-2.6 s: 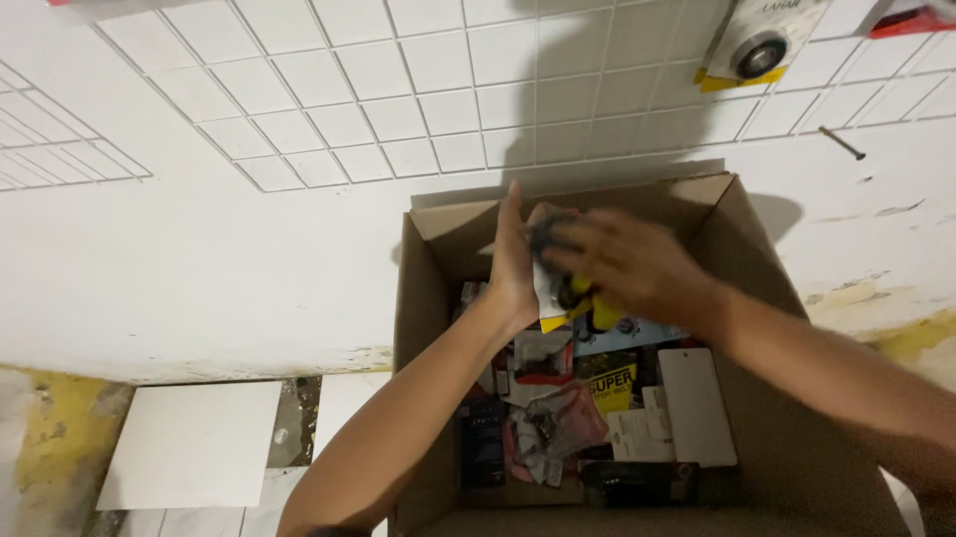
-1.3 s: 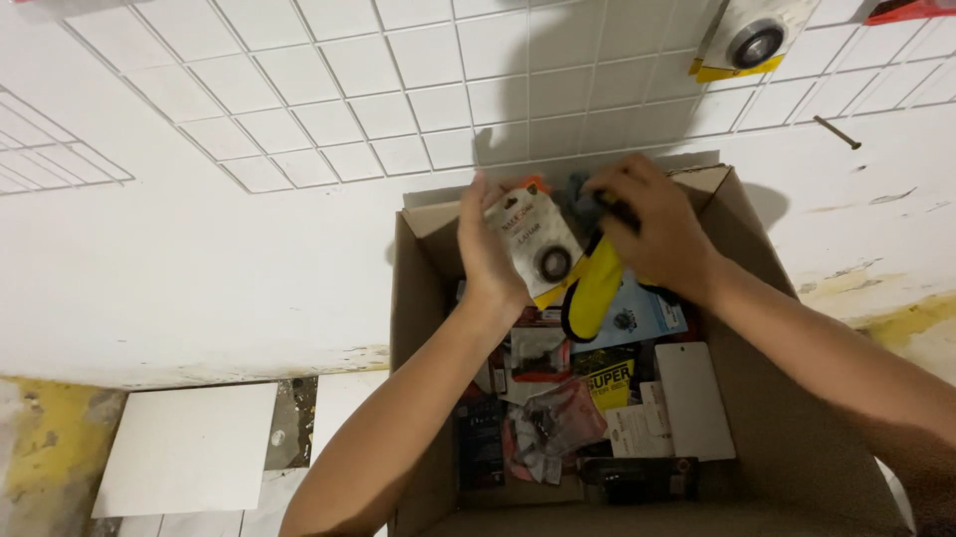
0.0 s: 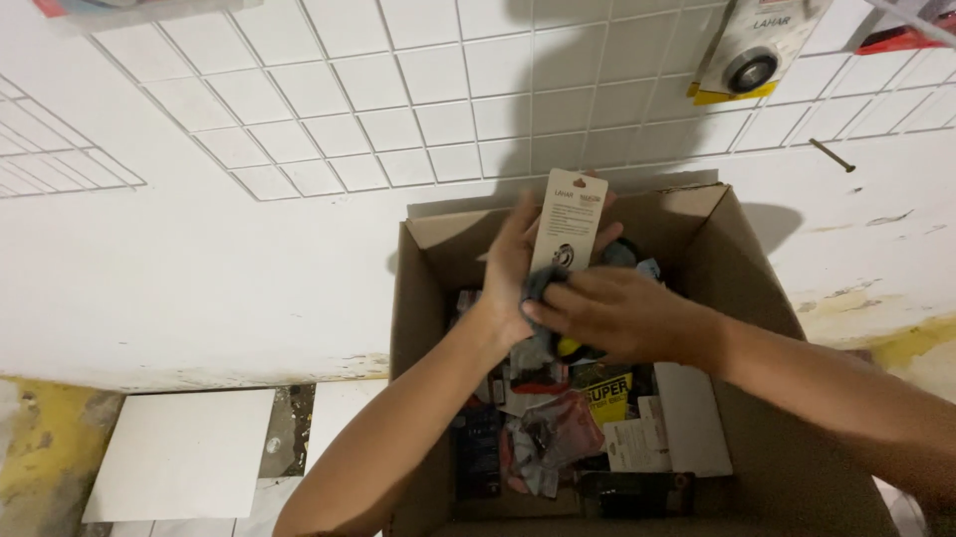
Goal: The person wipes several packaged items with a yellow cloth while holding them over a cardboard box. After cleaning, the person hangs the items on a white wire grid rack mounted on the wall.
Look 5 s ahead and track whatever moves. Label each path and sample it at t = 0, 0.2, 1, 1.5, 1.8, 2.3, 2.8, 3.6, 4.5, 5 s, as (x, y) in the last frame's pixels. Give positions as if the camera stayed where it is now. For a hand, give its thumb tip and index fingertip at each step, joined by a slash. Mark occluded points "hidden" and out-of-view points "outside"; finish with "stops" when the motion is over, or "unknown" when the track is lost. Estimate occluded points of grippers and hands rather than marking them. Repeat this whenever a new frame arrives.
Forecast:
yellow and grey cloth: (550, 325) (603, 278) (590, 287) (598, 266) (600, 281) (605, 263) (597, 255) (600, 251) (598, 278) (563, 290)
white carded bearing pack: (569, 227) (565, 248) (564, 251) (563, 241) (569, 237) (568, 245) (563, 240) (564, 239) (564, 249) (577, 224)
left hand: (525, 182)/(576, 194) (543, 208)/(584, 211) (543, 195)/(603, 211) (534, 196)/(586, 199) (541, 197)/(590, 204) (552, 199)/(594, 209) (547, 195)/(589, 198) (547, 194)/(587, 201) (549, 198)/(589, 206) (544, 193)/(583, 197)
right hand: (562, 339)/(533, 307) (599, 254)/(581, 202) (589, 264)/(563, 228) (580, 242)/(573, 188) (584, 259)/(568, 224) (585, 229)/(583, 183) (577, 243)/(567, 205) (574, 231)/(575, 179) (579, 246)/(570, 221) (557, 315)/(549, 299)

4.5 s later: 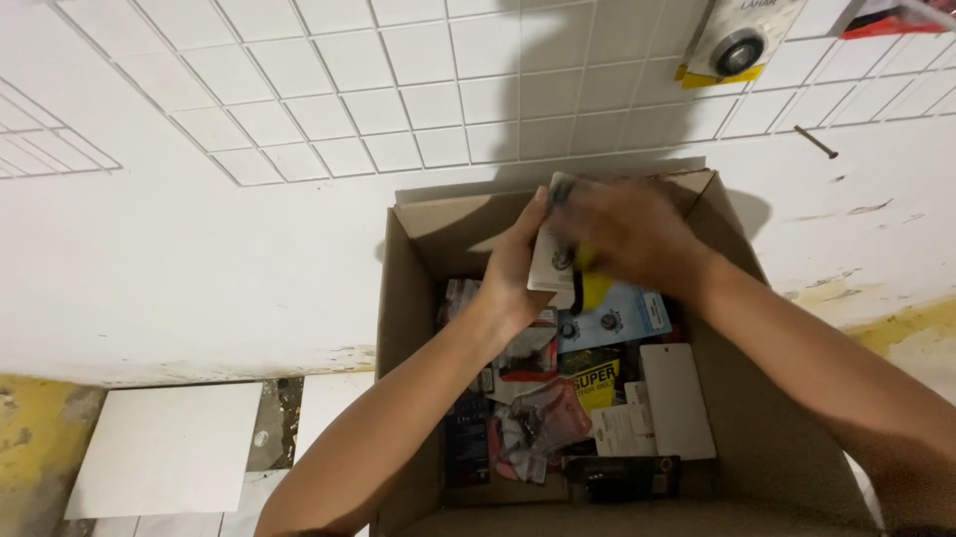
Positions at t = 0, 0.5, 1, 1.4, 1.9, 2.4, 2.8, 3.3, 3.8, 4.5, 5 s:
yellow and grey cloth: (586, 272) (551, 283) (576, 296) (571, 295) (589, 258) (590, 260) (586, 264) (580, 296) (571, 312) (588, 271) (569, 299)
white carded bearing pack: (551, 242) (564, 216) (562, 211) (558, 212) (552, 228) (556, 231) (552, 238) (571, 214) (567, 221) (559, 230) (561, 216)
left hand: (536, 190)/(577, 198) (531, 185)/(571, 188) (523, 176)/(568, 198) (522, 172)/(564, 193) (527, 181)/(567, 191) (538, 181)/(583, 190) (543, 188)/(580, 195) (546, 183)/(567, 204) (535, 187)/(572, 204) (537, 178)/(573, 195) (536, 166)/(573, 187)
right hand: (567, 239)/(558, 213) (544, 309)/(536, 293) (559, 285)/(550, 278) (569, 298)/(561, 282) (569, 221)/(563, 211) (585, 248)/(559, 172) (581, 250)/(552, 172) (569, 289)/(525, 245) (559, 308)/(532, 291) (571, 244)/(567, 223) (557, 291)/(541, 284)

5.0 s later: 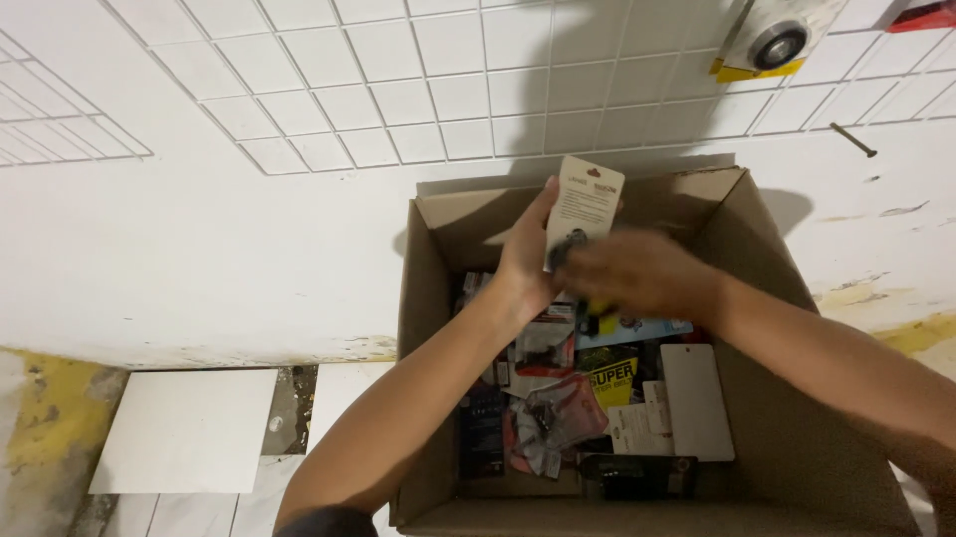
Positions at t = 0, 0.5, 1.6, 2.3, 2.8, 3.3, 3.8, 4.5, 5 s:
yellow and grey cloth: (589, 295) (585, 293) (617, 243) (638, 226) (627, 203) (604, 230) (584, 226) (571, 225) (601, 204)
white carded bearing pack: (583, 212) (574, 204) (574, 210) (565, 187) (536, 178) (567, 174) (523, 170) (584, 205) (583, 251)
left hand: (559, 160)/(595, 183) (545, 171)/(584, 178) (549, 167)/(591, 176) (620, 217)/(580, 170) (571, 223)/(547, 177) (600, 166)/(563, 166) (546, 171)/(513, 170) (544, 177)/(587, 200) (556, 192)/(604, 221)
right hand: (575, 287)/(560, 279) (579, 287)/(555, 264) (620, 175)/(626, 143) (637, 159)/(635, 133) (693, 125)/(664, 93) (589, 213)/(606, 154) (603, 239)/(595, 204) (553, 282)/(554, 222) (577, 220)/(599, 174)

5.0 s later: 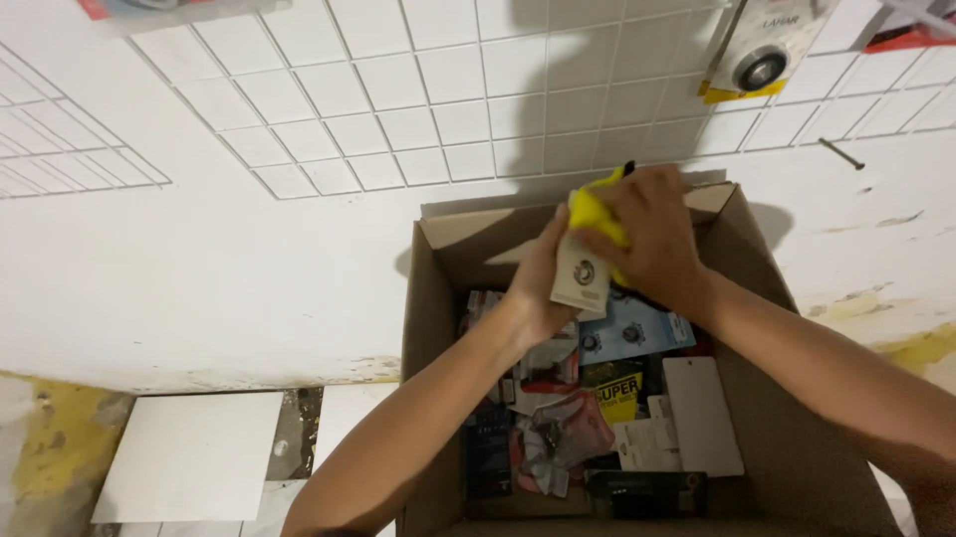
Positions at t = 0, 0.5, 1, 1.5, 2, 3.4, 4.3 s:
yellow and grey cloth: (597, 219) (606, 212) (590, 251) (587, 266) (631, 262) (624, 229) (630, 253)
white carded bearing pack: (581, 265) (589, 265) (581, 255) (573, 206) (546, 199) (590, 240) (577, 234)
left hand: (554, 209)/(601, 236) (573, 209)/(607, 235) (569, 197)/(610, 229) (550, 193)/(593, 199) (538, 176)/(518, 169) (546, 188)/(607, 183) (533, 156)/(562, 177)
right hand: (574, 235)/(595, 191) (593, 223)/(611, 180) (569, 284)/(564, 251) (561, 317)/(574, 240) (590, 255)/(605, 207) (609, 222)/(619, 188) (600, 209)/(603, 181)

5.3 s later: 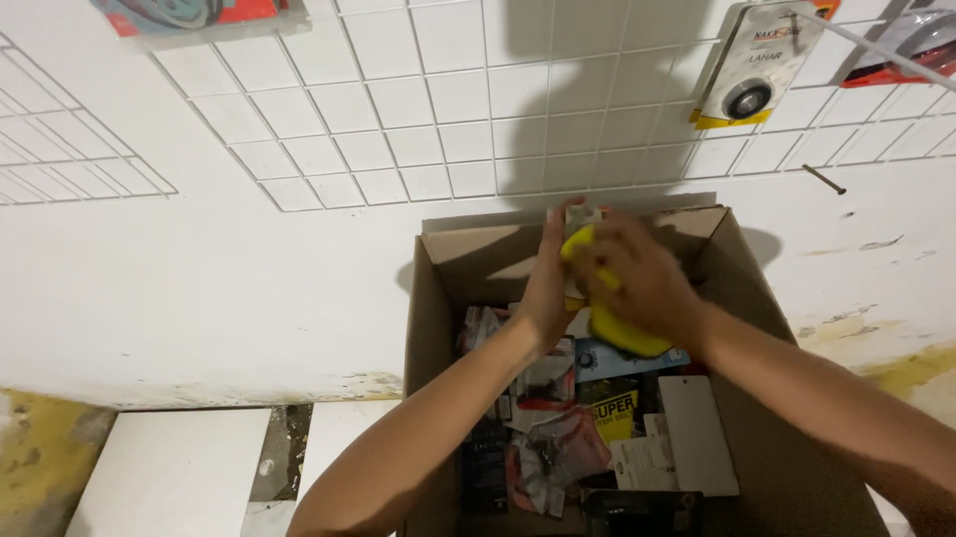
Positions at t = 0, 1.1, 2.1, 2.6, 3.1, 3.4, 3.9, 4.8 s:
yellow and grey cloth: (609, 298) (609, 269) (635, 407) stops
white carded bearing pack: (580, 239) (584, 280) (593, 235) (743, 243) (942, 203) (936, 190) (866, 138) (790, 77)
left hand: (539, 207)/(584, 200) (567, 197)/(593, 209) (594, 216)/(570, 177) (788, 238)/(742, 181) outside outside/(948, 153) (870, 114)/(854, 113) (776, 66)/(773, 64)
right hand: (579, 266)/(589, 250) (588, 248)/(595, 247) (618, 300)/(606, 253) (826, 265)/(815, 254) outside outside outside (864, 69)/(862, 65)

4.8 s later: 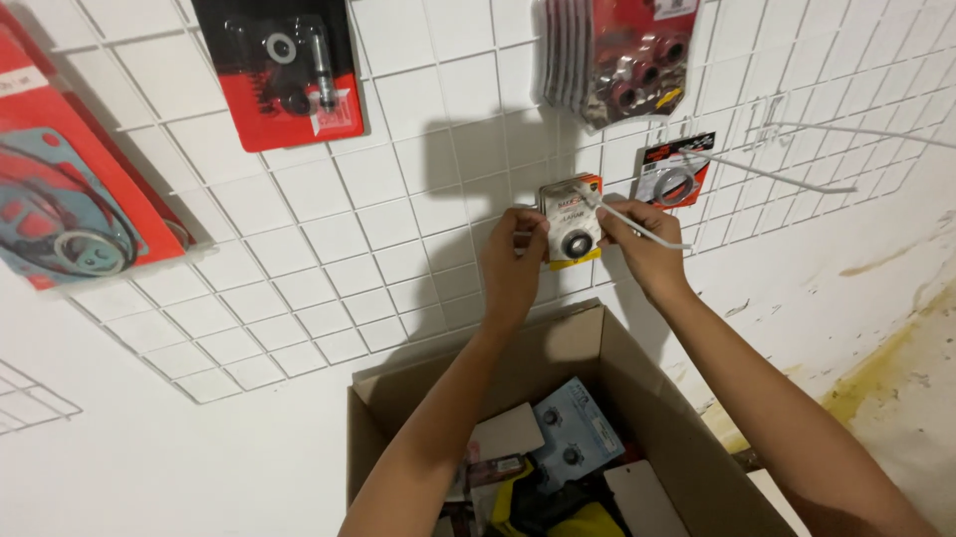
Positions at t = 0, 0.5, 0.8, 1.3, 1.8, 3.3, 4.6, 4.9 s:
yellow and grey cloth: (553, 510) (553, 510) outside (545, 476) (519, 454) (468, 420) (497, 376) (475, 415)
white carded bearing pack: (572, 222) (498, 275) stops
red and clear plastic parts packet: outside outside outside outside outside (423, 439) (475, 426) (464, 398)
left hand: (544, 226)/(543, 224) (510, 342)/(509, 339) (467, 447)/(466, 445) outside outside (397, 389)/(439, 361) (440, 364)/(487, 370) (439, 374)/(485, 353)
right hand: (601, 215)/(602, 212) (527, 402)/(515, 380) (593, 534)/outside (544, 455)/(521, 425) (519, 435)/(498, 419) (464, 440)/(485, 384) (492, 386)/(501, 351) (507, 439)/(475, 436)

